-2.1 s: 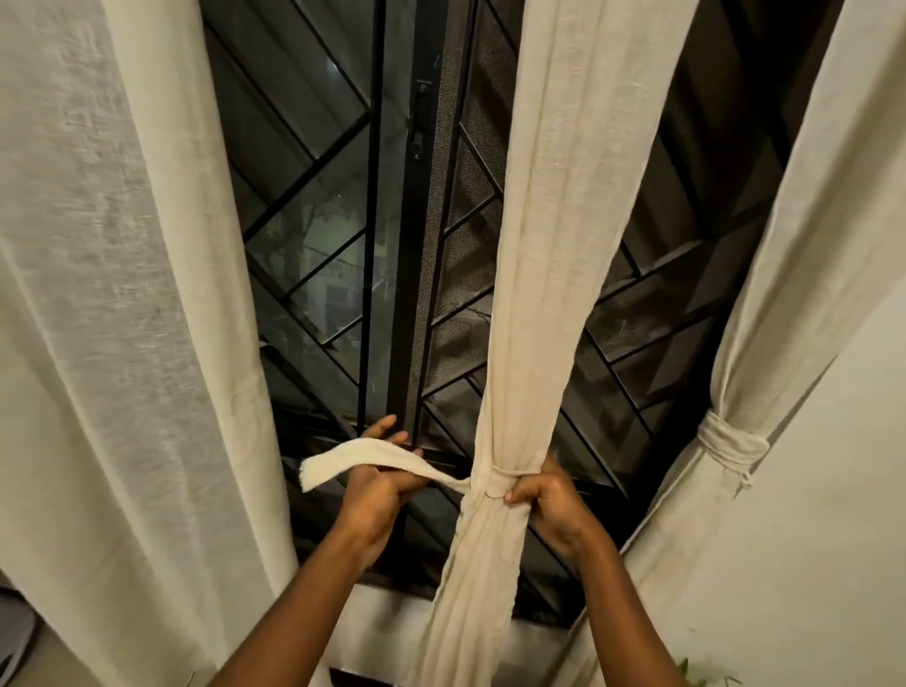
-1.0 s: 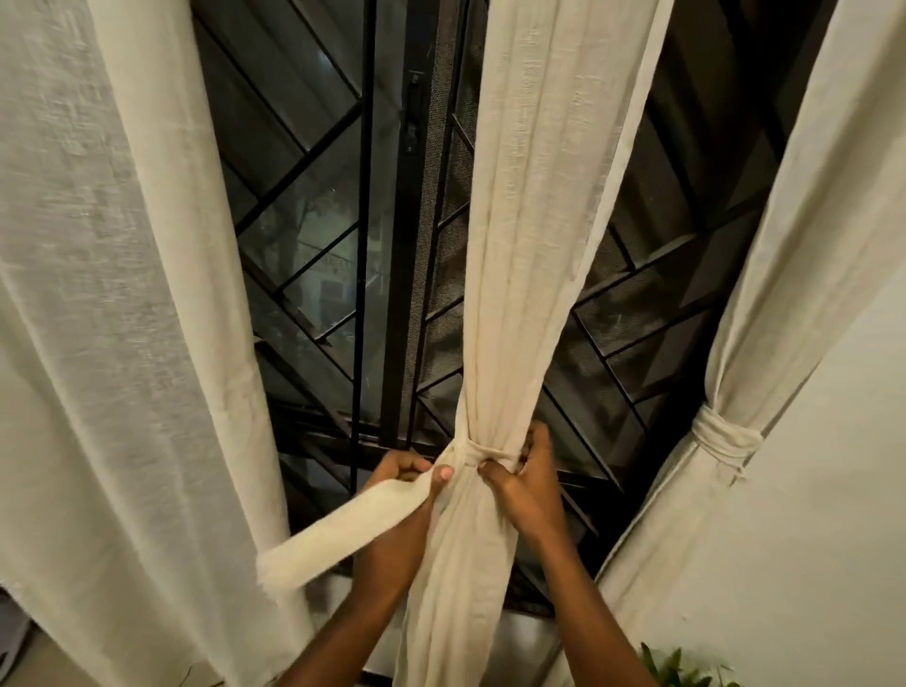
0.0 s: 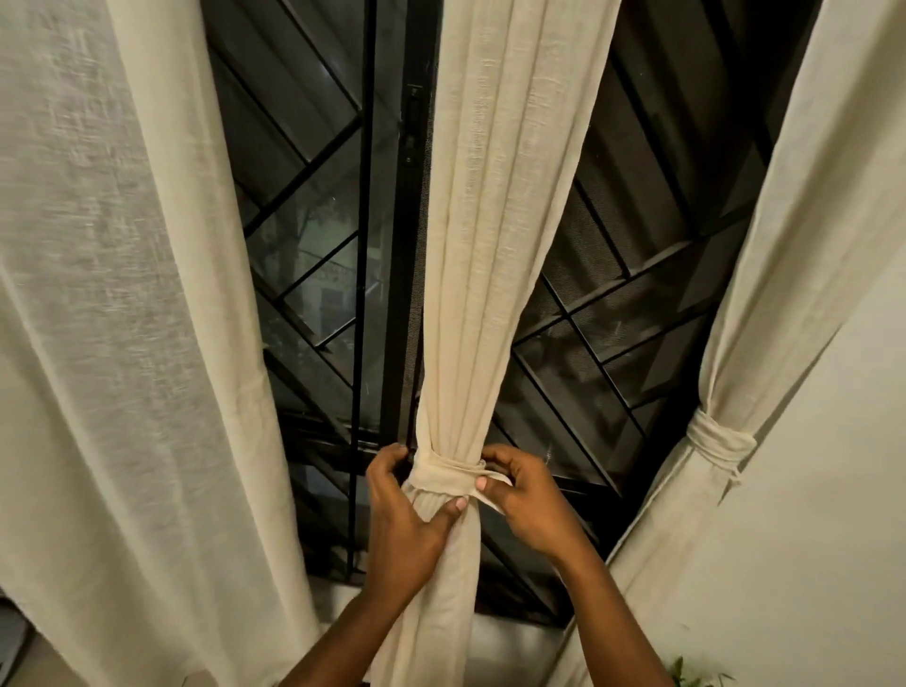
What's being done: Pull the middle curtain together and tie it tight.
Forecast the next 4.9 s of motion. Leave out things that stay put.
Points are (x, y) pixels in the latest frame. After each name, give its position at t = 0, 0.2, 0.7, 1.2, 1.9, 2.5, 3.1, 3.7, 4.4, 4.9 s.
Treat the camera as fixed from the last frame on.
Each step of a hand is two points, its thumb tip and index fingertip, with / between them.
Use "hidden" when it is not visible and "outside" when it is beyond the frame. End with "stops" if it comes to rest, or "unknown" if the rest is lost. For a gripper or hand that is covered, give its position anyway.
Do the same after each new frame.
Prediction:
cream linen curtain: (476, 305) (475, 303) (513, 308) (500, 315) (501, 313) (487, 317) (491, 316) (494, 317) (505, 323) (488, 322)
cream fabric tie strip: (456, 477) (453, 479) (476, 493) (453, 493) (457, 484) (462, 487) (478, 478) (480, 470) (480, 471) (471, 481)
left hand: (466, 499)/(410, 443) (473, 496)/(443, 443) (478, 513)/(486, 492) (479, 502)/(457, 458) (453, 501)/(455, 467) (462, 504)/(461, 480) (479, 494)/(476, 475) (472, 474)/(477, 469) (477, 505)/(489, 447) (454, 496)/(467, 465)
right hand: (478, 480)/(462, 454) (477, 484)/(472, 447) (514, 464)/(510, 461) (464, 480)/(454, 448) (466, 478)/(474, 465) (458, 499)/(478, 468) (476, 494)/(470, 477) (476, 491)/(472, 472) (488, 479)/(490, 465) (451, 494)/(492, 432)

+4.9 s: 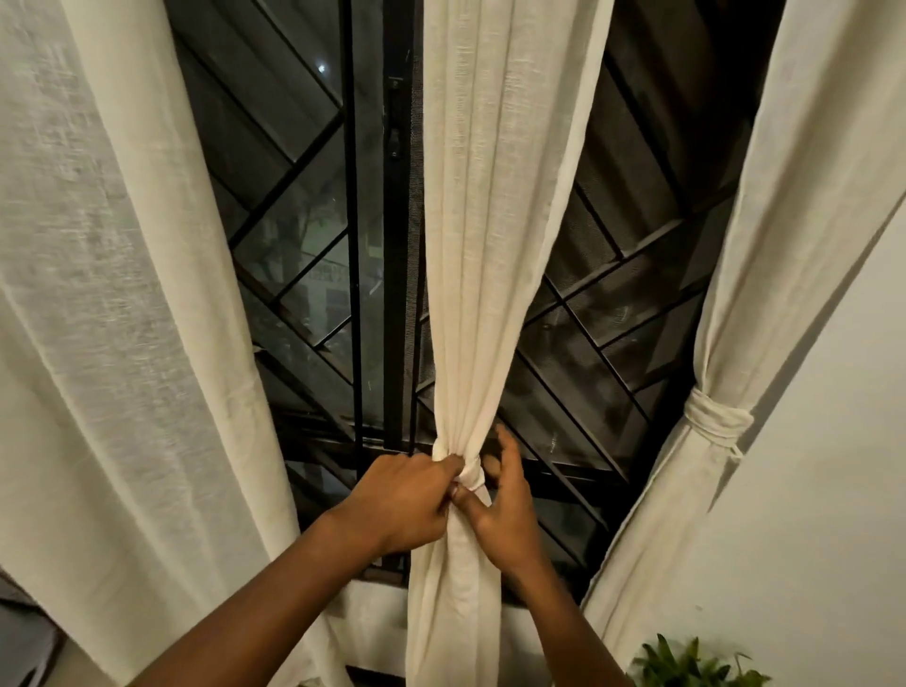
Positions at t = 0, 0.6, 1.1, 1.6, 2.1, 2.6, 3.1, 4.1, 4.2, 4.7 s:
cream linen curtain: (478, 312) (466, 368) (461, 454) (445, 515) (445, 540) (451, 534) (442, 564) (465, 586) stops
cream fabric tie strip: (470, 472) (461, 453) stops
left hand: (453, 487)/(465, 455) (436, 547)/(427, 511) (457, 583)/(426, 523) (419, 557)/(409, 533) (433, 588)/(422, 561) (436, 590)/(427, 566) (445, 632)/(446, 619) (428, 629)/(423, 635) (416, 621)/(417, 631) (469, 661)/(458, 627)
right hand: (449, 485)/(488, 421) (469, 501)/(481, 477) (426, 517)/(433, 479) (462, 520)/(449, 502) (440, 557)/(446, 538) (445, 571)/(455, 547) (446, 594)/(448, 589) (475, 616)/(477, 594) (487, 616)/(487, 597) (475, 620)/(486, 595)

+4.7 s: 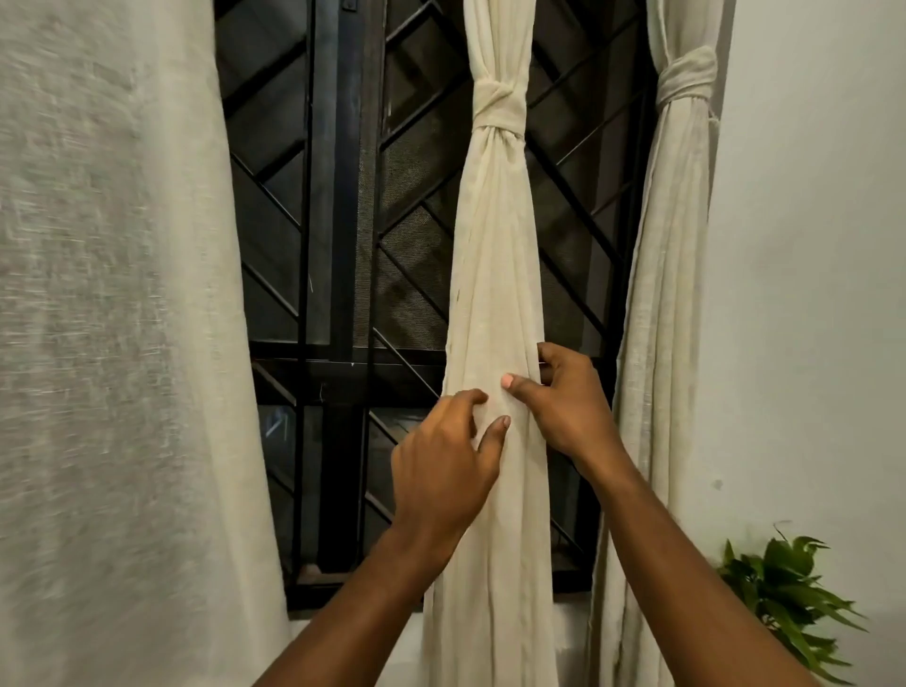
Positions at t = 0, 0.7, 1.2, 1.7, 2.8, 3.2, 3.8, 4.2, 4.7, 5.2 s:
cream linen curtain: (495, 305) (494, 303) (485, 309) (488, 316) (480, 431) (493, 347) (474, 294) (489, 323) (473, 366) (476, 421)
left hand: (511, 416)/(485, 389) (405, 391)/(401, 387) (483, 454)/(467, 401) (383, 431)/(380, 422) (492, 540)/(467, 495) (481, 535)/(454, 486) (493, 534)/(467, 495) (497, 541)/(475, 501) unknown
right hand: (505, 371)/(512, 347) (561, 372)/(554, 377) (496, 382)/(498, 366) (540, 389)/(541, 378) (454, 335)/(462, 288) (425, 461)/(435, 445) (441, 380)/(449, 350) (447, 418)/(452, 391) (428, 553)/(433, 543) (441, 597)/(430, 575)

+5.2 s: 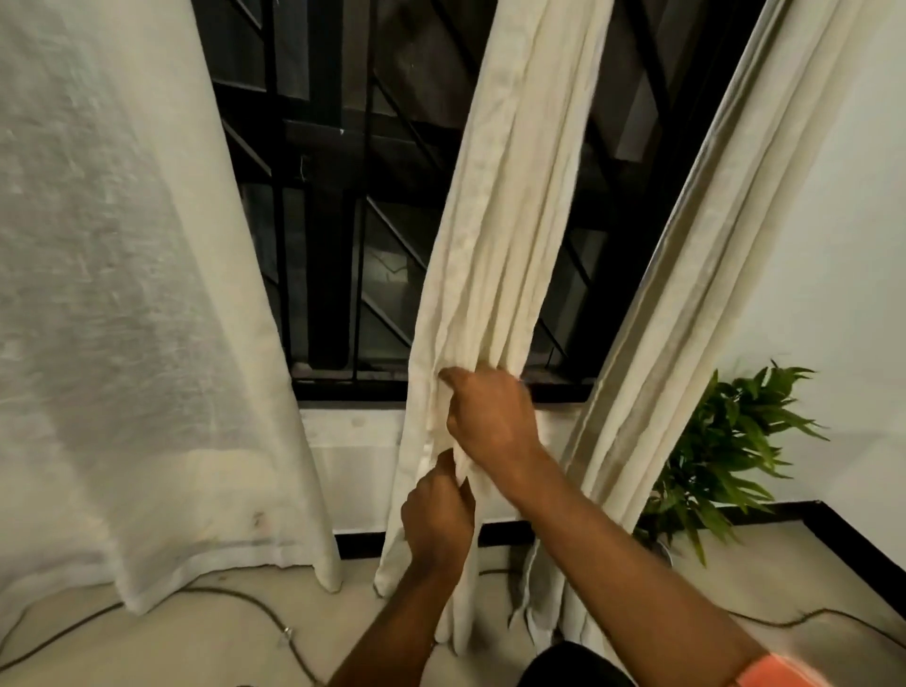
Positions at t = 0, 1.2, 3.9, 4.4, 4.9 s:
cream linen curtain: (507, 212) (456, 312) (449, 471) (448, 487) (538, 5)
left hand: (459, 473)/(453, 460) (448, 553)/(428, 523) unknown
right hand: (455, 393)/(442, 373) (413, 533)/(402, 516) (390, 636)/(400, 625) outside/(387, 681) (440, 651)/(449, 600)

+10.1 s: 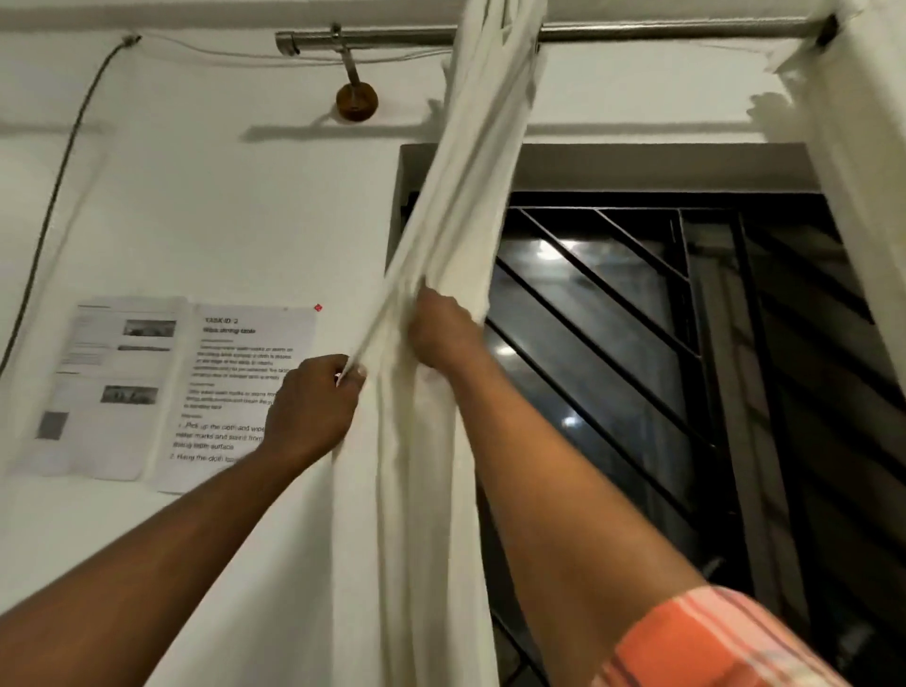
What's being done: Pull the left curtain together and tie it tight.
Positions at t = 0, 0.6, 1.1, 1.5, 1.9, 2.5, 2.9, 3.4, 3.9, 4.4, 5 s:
cream linen curtain: (408, 411) (535, 445) (546, 421) (537, 433) (498, 457) (498, 514) (523, 526) (521, 542) (505, 559) (519, 564) (534, 595)
left hand: (358, 367)/(353, 399) (538, 309)/(530, 282) (447, 344)/(441, 310) (484, 361)/(443, 327) (494, 504)/(477, 507) (534, 608)/(518, 588) outside outside/(520, 686) outside/(523, 659) outside outside
right hand: (422, 321)/(422, 283) (571, 304)/(586, 246) (666, 321)/(658, 315) (569, 350)/(584, 350) (535, 509)/(541, 506) (561, 550)/(556, 555) (574, 596)/(573, 594) (557, 627)/(551, 610) (587, 618)/(584, 620) (592, 663)/(585, 655) (566, 666)/(562, 661)

